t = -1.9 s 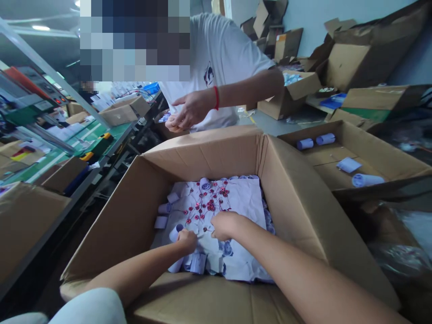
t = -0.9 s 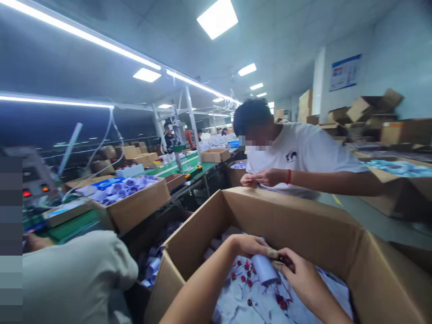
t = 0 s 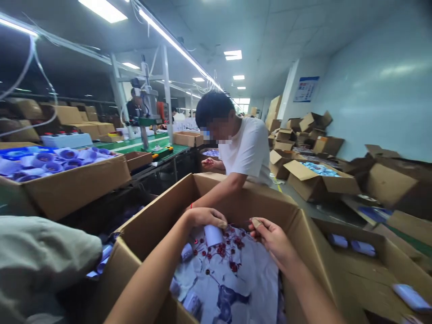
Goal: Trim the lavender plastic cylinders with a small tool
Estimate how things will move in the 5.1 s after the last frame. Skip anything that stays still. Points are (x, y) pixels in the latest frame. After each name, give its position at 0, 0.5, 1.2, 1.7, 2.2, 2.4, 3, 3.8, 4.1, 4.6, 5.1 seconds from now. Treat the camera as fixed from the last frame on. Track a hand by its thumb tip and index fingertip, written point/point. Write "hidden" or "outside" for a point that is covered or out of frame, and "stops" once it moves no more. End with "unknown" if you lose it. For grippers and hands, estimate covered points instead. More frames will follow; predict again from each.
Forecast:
lavender plastic cylinder: (213, 235) (230, 228) (231, 211) (235, 215) (236, 216) (237, 217) (238, 221) (242, 228) (240, 223) (242, 222) (248, 222)
small red wired component: (252, 221) (263, 212) (271, 213) (258, 216) (257, 216) (261, 215) (248, 225) hidden hidden (242, 223) (248, 222)
left hand: (228, 228)/(226, 231) (233, 214)/(234, 220) (229, 224)/(234, 204) (236, 228)/(240, 210) (233, 228)/(241, 211) (234, 229)/(241, 212) (234, 231)/(245, 218) (234, 237)/(251, 227) (233, 234)/(248, 222) (235, 235)/(246, 211) (247, 234)/(248, 207)
right hand: (254, 221)/(251, 223) (266, 214)/(262, 214) (274, 215)/(270, 214) (254, 220)/(252, 215) (254, 220)/(252, 216) (258, 218)/(257, 214) (249, 230)/(243, 220) (247, 234)/(238, 229) (247, 230)/(237, 221) (246, 242)/(242, 213) (245, 232)/(247, 214)

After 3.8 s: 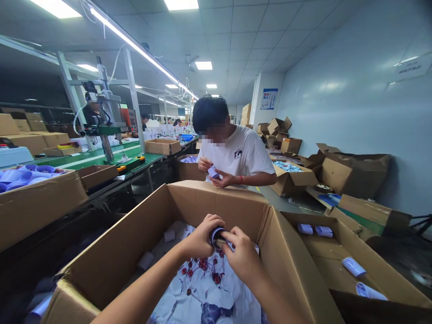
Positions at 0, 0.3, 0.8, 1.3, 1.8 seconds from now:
lavender plastic cylinder: (217, 238) (216, 232) (217, 231) (223, 230) (222, 232)
left hand: (211, 249)/(226, 235) (209, 247)/(223, 230) (211, 247)/(221, 219) (221, 244)/(222, 214) (226, 237)/(222, 214)
right hand: (223, 242)/(214, 239) (223, 238)/(213, 231) (222, 251)/(217, 221) (221, 241)/(221, 222) (226, 241)/(217, 225)

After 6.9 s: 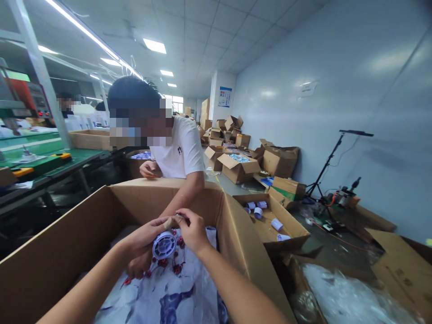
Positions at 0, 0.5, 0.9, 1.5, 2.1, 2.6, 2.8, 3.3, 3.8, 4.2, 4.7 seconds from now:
lavender plastic cylinder: (164, 245) (189, 230) (178, 216) (161, 211) (162, 213) (172, 221) (174, 224) (176, 228) (178, 230) stops
small red wired component: (178, 216) (196, 203) (197, 202) (180, 219) (181, 222) (180, 223) (179, 225) hidden hidden hidden hidden
left hand: (176, 221)/(177, 226) (187, 216)/(195, 213) (187, 223)/(180, 202) (159, 221)/(163, 201) (161, 222)/(169, 206) (166, 234)/(178, 215) (167, 238)/(180, 218) (169, 242)/(182, 222) (171, 246)/(183, 224) (173, 247)/(183, 227) (177, 244)/(183, 228)
right hand: (177, 218)/(173, 214) (197, 203)/(192, 203) (193, 203)/(197, 197) (176, 226)/(173, 219) (176, 228)/(173, 224) (181, 228)/(173, 219) (183, 227)/(173, 223) (179, 232)/(170, 230) (179, 229)/(185, 219) (178, 231)/(181, 220) (171, 232)/(180, 221)

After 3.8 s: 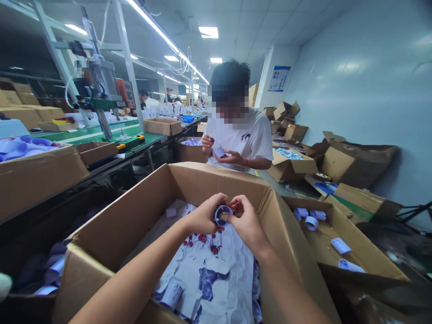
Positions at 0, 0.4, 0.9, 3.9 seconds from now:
left hand: (215, 227)/(228, 210) (216, 229)/(228, 213) (220, 228)/(228, 214) (177, 256)/(179, 249)
right hand: (224, 215)/(230, 206) (222, 216)/(225, 206) (216, 215)/(225, 207) (213, 252)/(212, 244)

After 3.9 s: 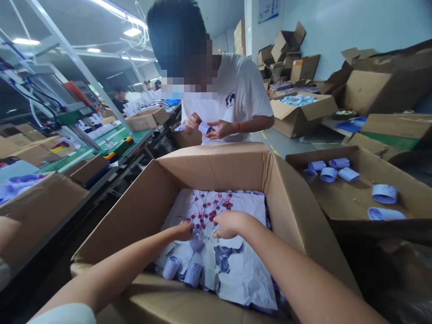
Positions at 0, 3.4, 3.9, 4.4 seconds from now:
lavender plastic cylinder: (196, 241) hidden hidden (197, 252)
right hand: (215, 238)/(216, 228) (213, 234)/(215, 224) (212, 233)/(213, 224) (215, 229)/(216, 221)

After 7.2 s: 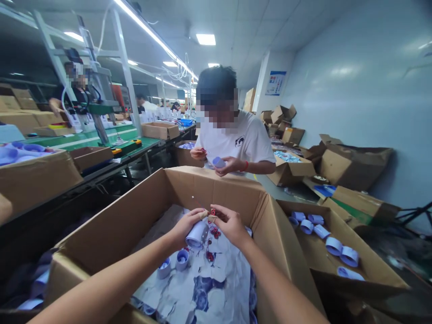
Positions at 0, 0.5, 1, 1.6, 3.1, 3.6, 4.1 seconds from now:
lavender plastic cylinder: hidden (194, 220) (191, 210) (195, 204) (211, 222) (212, 227) (211, 238)
right hand: (210, 218)/(208, 208) (212, 218)/(211, 220) (224, 207)/(222, 207) (216, 217)/(214, 214) (217, 222)/(210, 220) (221, 224)/(219, 226) (225, 229)/(216, 229)

